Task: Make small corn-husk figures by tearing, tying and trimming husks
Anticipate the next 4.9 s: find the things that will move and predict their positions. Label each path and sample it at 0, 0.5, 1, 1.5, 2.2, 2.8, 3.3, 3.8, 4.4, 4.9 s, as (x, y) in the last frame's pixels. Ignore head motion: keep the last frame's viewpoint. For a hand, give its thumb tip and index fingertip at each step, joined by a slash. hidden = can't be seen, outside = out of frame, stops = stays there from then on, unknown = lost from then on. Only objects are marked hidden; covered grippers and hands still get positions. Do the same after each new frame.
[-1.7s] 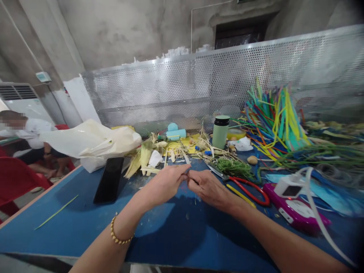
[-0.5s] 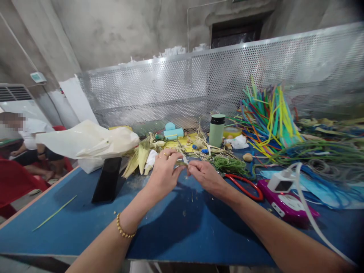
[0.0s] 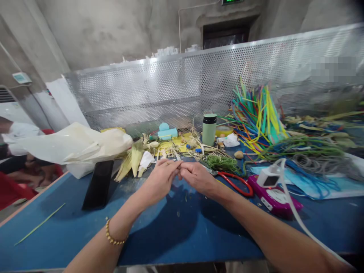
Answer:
pale corn-husk bundle: (180, 170) (177, 174) (158, 186) (156, 185) (159, 185) (162, 183) (167, 184) (159, 183) stops
thin green string: hidden hidden hidden hidden (205, 159) (196, 171) (180, 182) (174, 178) (191, 170) (174, 161)
left hand: (178, 171)/(185, 168) (175, 173)/(179, 181) (171, 164)/(174, 170) (167, 157)/(169, 161) (170, 158)/(171, 163) (171, 157)/(173, 162) (181, 162)/(182, 167) (173, 161)/(174, 166) stops
right hand: (182, 172)/(181, 179) (182, 178)/(184, 182) (189, 155)/(188, 160) (201, 160)/(204, 162) (202, 144)/(203, 142) (191, 153)/(192, 156) (183, 160)/(185, 163) (182, 175)/(178, 175) (194, 146)/(191, 144) (177, 164)/(179, 168)

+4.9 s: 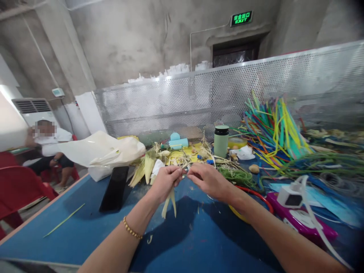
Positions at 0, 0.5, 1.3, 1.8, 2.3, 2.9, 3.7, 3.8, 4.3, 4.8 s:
pale corn-husk bundle: (172, 193) (189, 181) (174, 190) (170, 192) (187, 177) (181, 178) (182, 176) (180, 178) (196, 185) (183, 176)
thin green string: (187, 171) (192, 178) (186, 179) (185, 171) hidden hidden hidden hidden hidden hidden
left hand: (185, 169)/(185, 175) (187, 181)/(191, 186) (188, 172)/(188, 178) (183, 169)/(184, 173) (186, 179)/(188, 186) (180, 171)/(180, 180) (180, 170)/(180, 179) (179, 170)/(178, 179) (191, 184)/(193, 192) (181, 174)/(180, 182)
right hand: (189, 174)/(191, 179) (193, 172)/(192, 176) (187, 176)/(183, 174) (190, 173)/(188, 176) (191, 175)/(191, 179) (187, 181)/(190, 188) (185, 179)/(190, 188) (187, 182)/(188, 189) (190, 178)/(191, 184) (191, 183)/(191, 188)

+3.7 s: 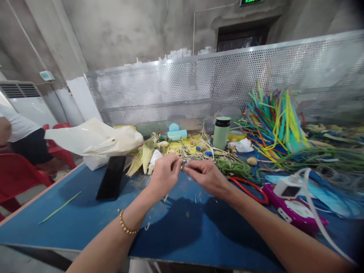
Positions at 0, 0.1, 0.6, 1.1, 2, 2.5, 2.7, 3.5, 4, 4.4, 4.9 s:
pale corn-husk bundle: (182, 167) (180, 168) (197, 176) (183, 167) (175, 181) (174, 187) (175, 190) (180, 163) (171, 182) (173, 185) (176, 180)
left hand: (181, 160)/(180, 169) (179, 161)/(178, 169) (191, 174)/(194, 183) (181, 165)/(180, 173) (185, 158)/(187, 160) (185, 159)/(185, 165) (182, 159)/(183, 166) (188, 162)/(189, 160) (180, 153)/(179, 160) (184, 156)/(182, 162) (182, 157)/(181, 165)
right hand: (185, 169)/(190, 179) (187, 172)/(188, 180) (191, 168)/(191, 175) (191, 174)/(190, 179) (187, 165)/(185, 165) (185, 168)/(189, 171) (187, 169)/(191, 170) (189, 165)/(190, 172) (186, 163)/(184, 167) (186, 161)/(186, 164) (187, 161)/(191, 169)

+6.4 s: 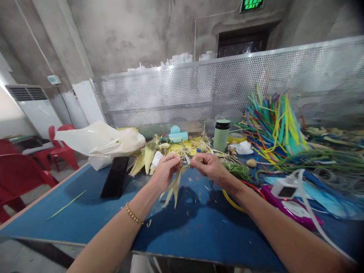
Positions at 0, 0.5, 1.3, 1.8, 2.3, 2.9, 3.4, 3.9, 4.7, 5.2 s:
pale corn-husk bundle: (177, 180) (176, 188) (178, 181) (174, 182) (174, 183) (173, 183) (176, 186) (176, 191) stops
left hand: (182, 160)/(179, 162) (185, 167)/(183, 169) (185, 163)/(188, 167) (185, 167)/(185, 167) (188, 168)/(185, 165) (183, 164)/(182, 166) (186, 167)/(184, 170) (184, 169)/(183, 174) (183, 172)/(186, 175) (183, 171)/(183, 175)
right hand: (190, 161)/(193, 168) (186, 162)/(194, 167) (189, 163)/(197, 169) (186, 164)/(195, 169) (184, 165)/(193, 171) (188, 161)/(192, 172) (188, 170)/(186, 173) (189, 168)/(189, 171) (188, 169)/(184, 169) (189, 168)/(189, 170)

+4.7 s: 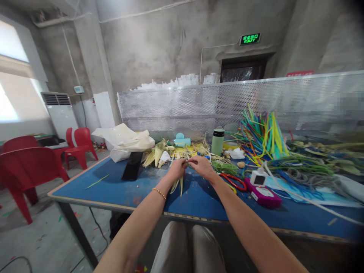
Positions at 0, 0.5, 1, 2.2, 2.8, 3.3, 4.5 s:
pale corn-husk bundle: (181, 179) (181, 179) (175, 173) (174, 176) (171, 175) (170, 168) (171, 171)
thin green string: hidden hidden (193, 158) (198, 160) (199, 159) (202, 160) (198, 161)
left hand: (185, 166)/(188, 169) (186, 165)/(185, 167) (187, 160)/(186, 156) (189, 165)/(190, 162) (186, 162)/(188, 157) (175, 154)/(174, 155) (180, 155)/(180, 155)
right hand: (190, 164)/(187, 164) (191, 162)/(190, 164) (201, 155)/(198, 157) (203, 154)/(202, 158) (207, 152)/(205, 155) (214, 146)/(215, 147) (207, 151)/(207, 155)

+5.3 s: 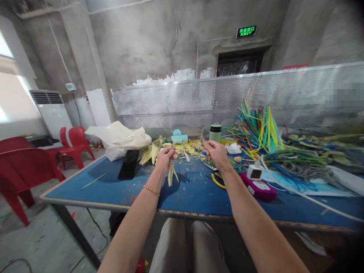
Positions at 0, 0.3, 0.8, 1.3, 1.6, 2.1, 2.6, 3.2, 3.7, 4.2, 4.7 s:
pale corn-husk bundle: (171, 166) (171, 166) (160, 166) (179, 172) (184, 173) (164, 157) (179, 164) (174, 161) (175, 167) (175, 168) (173, 173)
thin green string: (196, 157) (195, 166) (187, 168) (194, 163) (198, 164) (211, 158) (191, 166) (195, 168) stops
left hand: (176, 149)/(176, 150) (175, 148)/(175, 148) (149, 148)/(148, 149) (194, 160)/(192, 160) (196, 161)/(196, 161) (158, 144)/(157, 143) (182, 152)/(182, 151) (174, 147)/(174, 146) (187, 153)/(186, 153) (185, 153)/(184, 153) (183, 155)/(184, 158)
right hand: (202, 143)/(202, 147) (199, 146)/(199, 149) (204, 143)/(206, 147) (198, 146)/(199, 149) (198, 147)/(199, 149) (228, 145)/(228, 144) (188, 155)/(184, 151) (194, 151)/(194, 154) (189, 153)/(188, 153) (189, 153)/(188, 155) (191, 156)/(190, 158)

